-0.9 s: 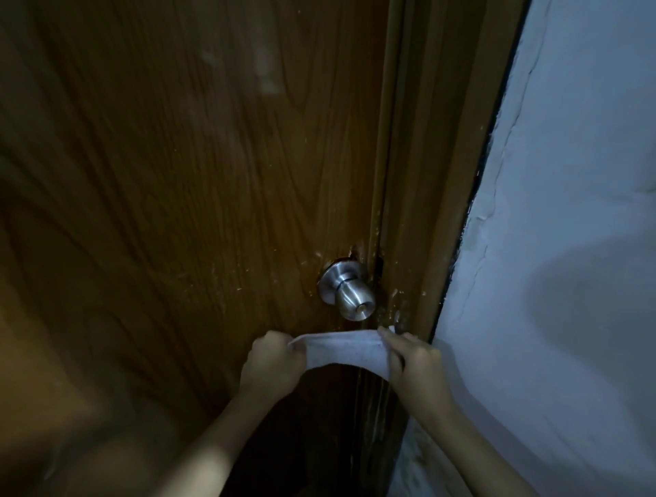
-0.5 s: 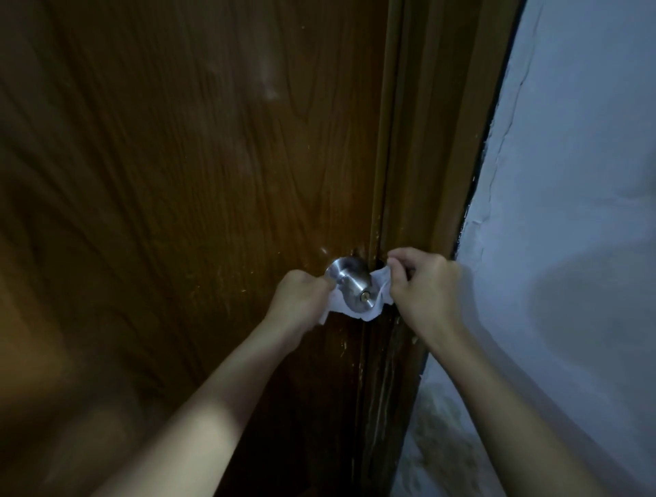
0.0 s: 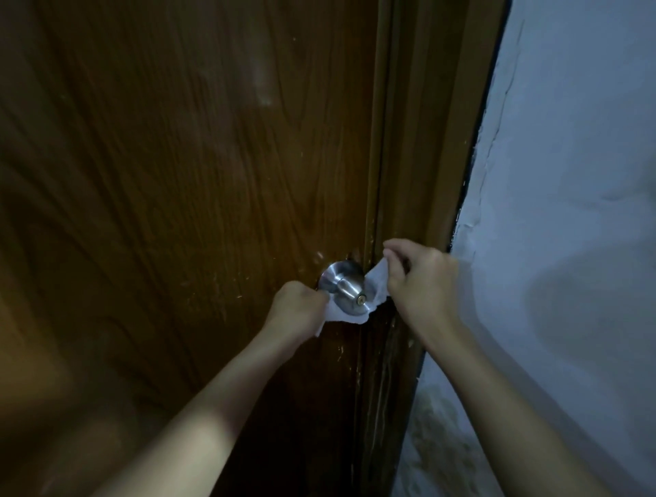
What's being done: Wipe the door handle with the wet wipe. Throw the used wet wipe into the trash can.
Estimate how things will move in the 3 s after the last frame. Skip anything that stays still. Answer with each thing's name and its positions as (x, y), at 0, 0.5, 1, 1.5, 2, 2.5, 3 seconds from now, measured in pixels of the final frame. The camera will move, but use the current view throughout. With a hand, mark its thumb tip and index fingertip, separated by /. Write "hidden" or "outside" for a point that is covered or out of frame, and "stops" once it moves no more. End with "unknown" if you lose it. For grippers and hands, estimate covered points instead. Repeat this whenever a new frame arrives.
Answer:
white wet wipe: (359, 313) (340, 336) (420, 410) outside hidden hidden outside
left hand: (325, 291)/(332, 313) (292, 313)/(303, 334) (425, 382)/(435, 399) outside unknown
right hand: (388, 248)/(383, 236) (389, 318)/(391, 294) (429, 478)/(404, 460) outside unknown

